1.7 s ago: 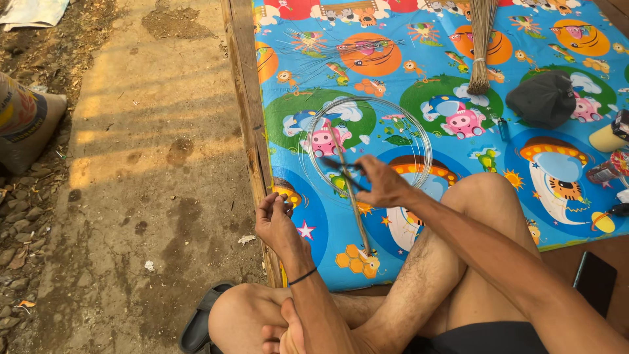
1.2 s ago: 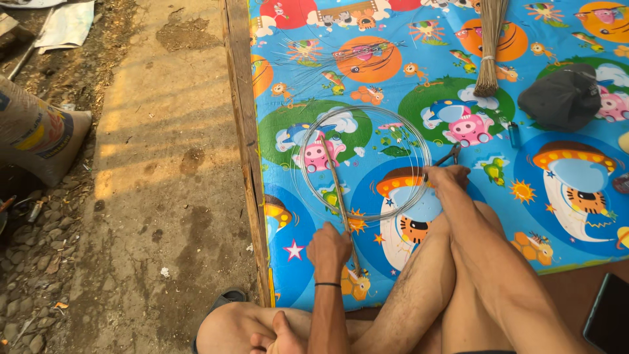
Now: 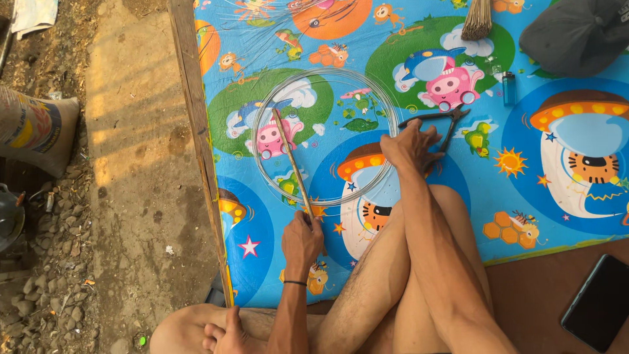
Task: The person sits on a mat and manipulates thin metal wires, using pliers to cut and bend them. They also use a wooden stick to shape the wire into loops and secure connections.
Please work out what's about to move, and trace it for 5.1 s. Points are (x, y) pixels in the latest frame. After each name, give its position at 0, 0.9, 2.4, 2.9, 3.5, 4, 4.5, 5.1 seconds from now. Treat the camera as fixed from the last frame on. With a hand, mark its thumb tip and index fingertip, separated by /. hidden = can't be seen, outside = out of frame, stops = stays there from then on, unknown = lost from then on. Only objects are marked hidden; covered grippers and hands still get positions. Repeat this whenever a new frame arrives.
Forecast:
black cutting pliers: (440, 128) (434, 139) stops
wooden stick: (294, 167) (217, 142) (377, 101) (293, 131) (267, 173) (266, 169) (317, 139) (313, 143)
coil of silver wire: (326, 137) (318, 136) (308, 150) (309, 152) (311, 164) (308, 167) (309, 162) (311, 163)
left hand: (317, 216)/(310, 222) (238, 212)/(237, 216) (228, 116)/(230, 123) (224, 165)/(238, 161) (191, 211)/(196, 201) (197, 215)/(199, 204) (265, 247)/(264, 244) (256, 242)/(225, 221)
right hand: (386, 139)/(411, 126) (387, 150)/(380, 138) (364, 137)/(358, 138) (317, 162)/(304, 176) (299, 192)/(296, 196) (296, 191)/(293, 196) (307, 171)/(293, 165) (293, 197)/(286, 196)

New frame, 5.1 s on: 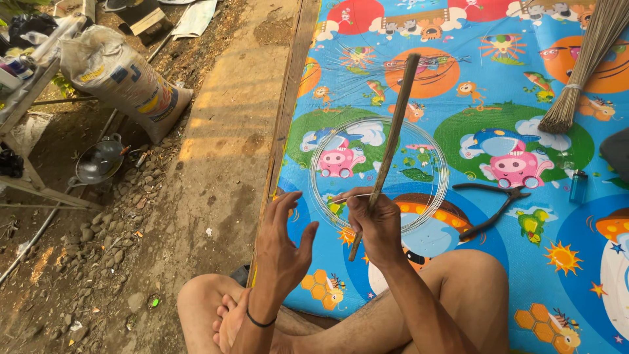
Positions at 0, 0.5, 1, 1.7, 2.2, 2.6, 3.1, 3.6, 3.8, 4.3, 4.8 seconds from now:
wooden stick: (385, 162) (335, 166) (312, 178) (317, 179) (310, 193) (321, 196) (326, 194) (320, 199) (322, 199) (330, 171) (331, 174)
left hand: (314, 223)/(299, 196) (306, 183)/(307, 186) (258, 149)/(265, 145) (264, 157)/(271, 152) (280, 165)/(287, 156) (282, 165)/(291, 156) (293, 187)/(304, 167) (287, 192)/(294, 176) (288, 193)/(295, 176) (310, 158)/(306, 145) (321, 150)/(314, 138)
right hand: (353, 200)/(347, 198) (354, 199)/(334, 208) (337, 208)/(326, 223) (337, 208)/(326, 219) (321, 217)/(316, 204) (325, 209)/(316, 195) (327, 212)/(323, 194) (322, 216)/(319, 198) (324, 216)/(320, 199) (329, 187)/(327, 169) (340, 186)/(339, 169)

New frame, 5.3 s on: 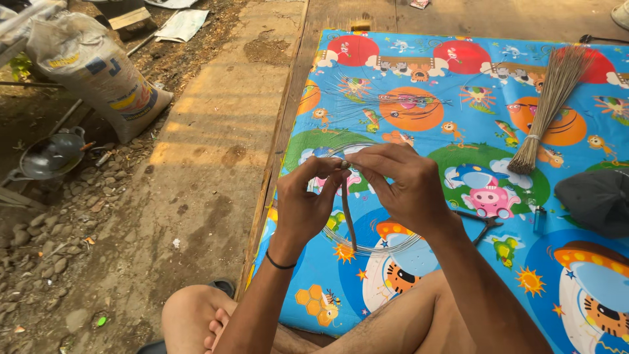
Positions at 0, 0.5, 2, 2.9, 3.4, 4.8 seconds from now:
wooden stick: (348, 206) (340, 210) (372, 188) (406, 167) (424, 155) (346, 220)
coil of silver wire: (374, 199) (360, 203) (374, 192) (383, 188) (385, 195) (366, 189)
left hand: (345, 171)/(340, 165) (337, 174)/(337, 173) (358, 233)/(359, 234) (374, 240)/(377, 238) (379, 241)/(388, 235) (337, 220)/(356, 246)
right hand: (359, 166)/(353, 152) (347, 174)/(345, 166) (389, 155)/(401, 143) unknown

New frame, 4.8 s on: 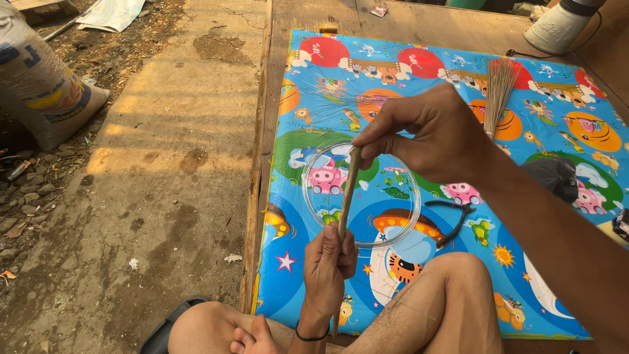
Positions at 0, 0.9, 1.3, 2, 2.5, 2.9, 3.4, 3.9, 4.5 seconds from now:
wooden stick: (343, 226) (332, 228) (358, 176) (377, 178) (375, 182) (344, 189) (350, 184) (362, 183) (319, 166)
left hand: (325, 229)/(345, 253) (316, 217)/(338, 238) (348, 218)/(365, 236) (355, 230)/(356, 232) (308, 215)/(304, 212) (335, 193)/(355, 212) (336, 216)/(349, 239) (347, 222)/(353, 244) (325, 213)/(333, 230)
right hand: (372, 142)/(362, 142) (326, 183)/(326, 174) (360, 119)/(362, 119) (388, 85)/(388, 80) (376, 100)/(380, 98) (341, 133)/(346, 127) (356, 137)/(358, 127) (379, 152)/(382, 140) (405, 167)/(414, 157)

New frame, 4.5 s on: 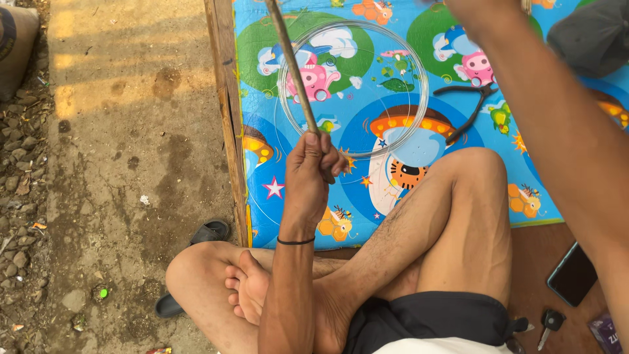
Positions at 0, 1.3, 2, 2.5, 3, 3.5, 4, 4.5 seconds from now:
black cutting pliers: (470, 106) (473, 101) (335, 171) (326, 188) (329, 186) (332, 184) (334, 184) (337, 186)
wooden stick: (294, 67) (224, 26) (240, 80) (264, 96) (267, 108) (268, 107) (269, 109) (281, 111)
coil of silver wire: (354, 89) (354, 95) (340, 98) (343, 98) (347, 103) (352, 102) stops
left hand: (311, 133)/(326, 152) (268, 127)/(285, 146) (257, 128)/(275, 142) (270, 130)/(286, 147) (276, 137)/(292, 150) (274, 138)/(291, 152) (275, 139)/(290, 154) (284, 143)/(298, 160)
right hand: (426, 43)/(440, 25) (446, 126)/(498, 111) (350, 208)/(355, 191) (331, 213)/(336, 200) (336, 211)/(336, 199) (339, 210)/(336, 196) (340, 211)/(336, 196) (339, 212)/(339, 203)

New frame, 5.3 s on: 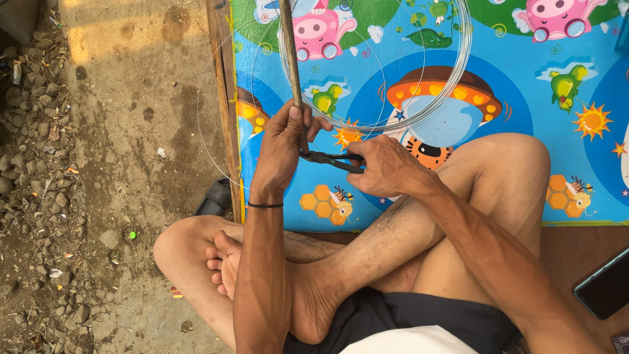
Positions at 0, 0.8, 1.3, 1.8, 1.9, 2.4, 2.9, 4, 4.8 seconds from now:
black cutting pliers: (332, 161) (500, 52) (491, 73) stops
wooden stick: (292, 59) (332, 9) (434, 29) (425, 81) (414, 85) (242, 75) (246, 83) (227, 114) (227, 114)
coil of silver wire: (374, 47) (374, 33) stops
cut length of thin wire: hidden (290, 30) (292, 17) (378, 111) (375, 123) outside outside (276, 70) (297, 89)
left hand: (295, 103)/(310, 124) (313, 105)/(322, 123) (346, 132)/(342, 154) (326, 153)/(320, 157) (314, 153)/(309, 150) (235, 159)/(229, 163) (264, 144)/(249, 147) (296, 90)/(316, 90) (307, 99)/(320, 102)
right hand: (353, 176)/(360, 167) (463, 81)/(529, 54) (457, 28)/(448, 17) (485, 10)/(476, 16) (480, 18)/(475, 19) (553, 13)/(555, 12) (563, 12)/(564, 11) (329, 133)/(326, 136) (336, 133)/(337, 139)

